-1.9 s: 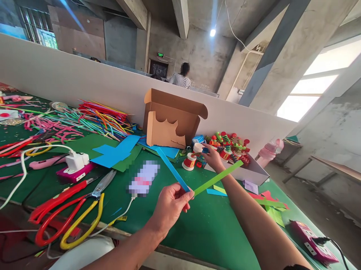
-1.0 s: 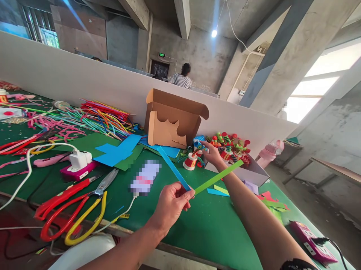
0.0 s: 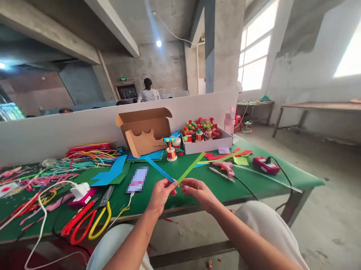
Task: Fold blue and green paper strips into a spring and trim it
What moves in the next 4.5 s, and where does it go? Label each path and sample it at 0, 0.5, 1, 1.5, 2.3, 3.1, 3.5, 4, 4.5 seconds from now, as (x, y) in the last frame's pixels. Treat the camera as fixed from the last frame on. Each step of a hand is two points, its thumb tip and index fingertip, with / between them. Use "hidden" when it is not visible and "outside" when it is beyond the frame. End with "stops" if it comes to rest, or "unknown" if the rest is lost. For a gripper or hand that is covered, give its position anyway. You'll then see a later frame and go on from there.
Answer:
joined blue and green paper strips: (176, 182) (181, 189) (179, 187) (202, 174) (206, 171) stops
left hand: (181, 182)/(178, 186) (187, 188)/(183, 191) (185, 187)/(181, 191) (166, 152)/(166, 151) (171, 146)/(169, 149) (172, 148)/(170, 150) (172, 148)/(170, 148) (170, 147)/(169, 147) (168, 149)/(167, 148)
right hand: (182, 188)/(179, 185) (180, 187)/(180, 189) (181, 184)/(181, 188) (206, 169)/(201, 171) (212, 164)/(204, 167) stops

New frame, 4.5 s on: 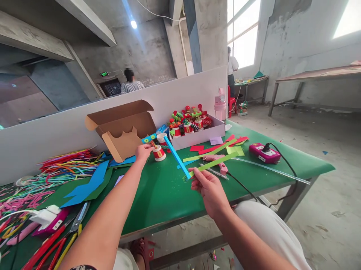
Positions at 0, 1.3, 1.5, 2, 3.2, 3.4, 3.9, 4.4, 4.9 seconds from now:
joined blue and green paper strips: (190, 176) (162, 195) (164, 194) (157, 198) (159, 199) (159, 199) (157, 200) (159, 199) (160, 194)
red and white paper cup toy with blue head: (159, 151) (138, 163) stops
left hand: (153, 147)/(152, 146) (160, 203)/(164, 193) (161, 199)/(162, 196) (160, 199)/(161, 201) (159, 201)/(160, 201) (159, 200)/(160, 200) (159, 199)/(160, 199) (160, 200)/(163, 198) (160, 199)/(162, 194)
right hand: (194, 167)/(188, 170) (163, 190)/(164, 190) (163, 189)/(164, 188) (157, 200)/(158, 196) (160, 198)/(164, 197) (158, 200)/(162, 198) (157, 199)/(161, 198) (158, 197)/(159, 196) (161, 194)/(162, 191)

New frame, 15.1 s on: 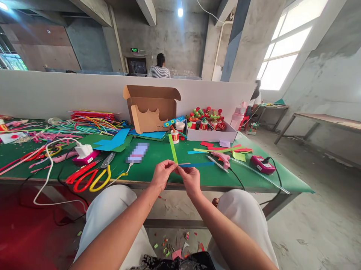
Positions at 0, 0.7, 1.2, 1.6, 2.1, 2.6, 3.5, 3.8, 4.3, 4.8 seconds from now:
right hand: (177, 164)/(177, 167) (178, 164)/(179, 165) (179, 164)/(179, 165) (201, 155)/(192, 160) (179, 164)/(179, 165) (178, 164)/(179, 166) (176, 166)/(179, 167) stops

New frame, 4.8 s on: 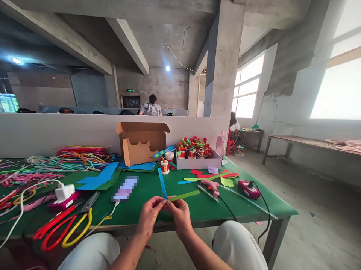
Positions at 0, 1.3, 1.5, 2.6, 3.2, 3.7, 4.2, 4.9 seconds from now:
joined blue and green paper strips: (166, 199) (166, 200) (163, 197) (164, 198) (166, 197) (165, 200) (157, 206) (166, 196)
left hand: (168, 199)/(166, 201) (168, 199)/(166, 201) (164, 197)/(163, 198) (167, 199)/(165, 199) (167, 199)/(164, 199) (144, 186)/(145, 191) (161, 197)/(155, 203) (161, 198)/(159, 197)
right hand: (166, 200)/(166, 200) (166, 199)/(167, 202) (167, 199)/(167, 195) (165, 198)/(166, 200) (165, 197)/(166, 198) (164, 199)/(167, 200) (158, 206)/(161, 207) (166, 196)/(168, 196)

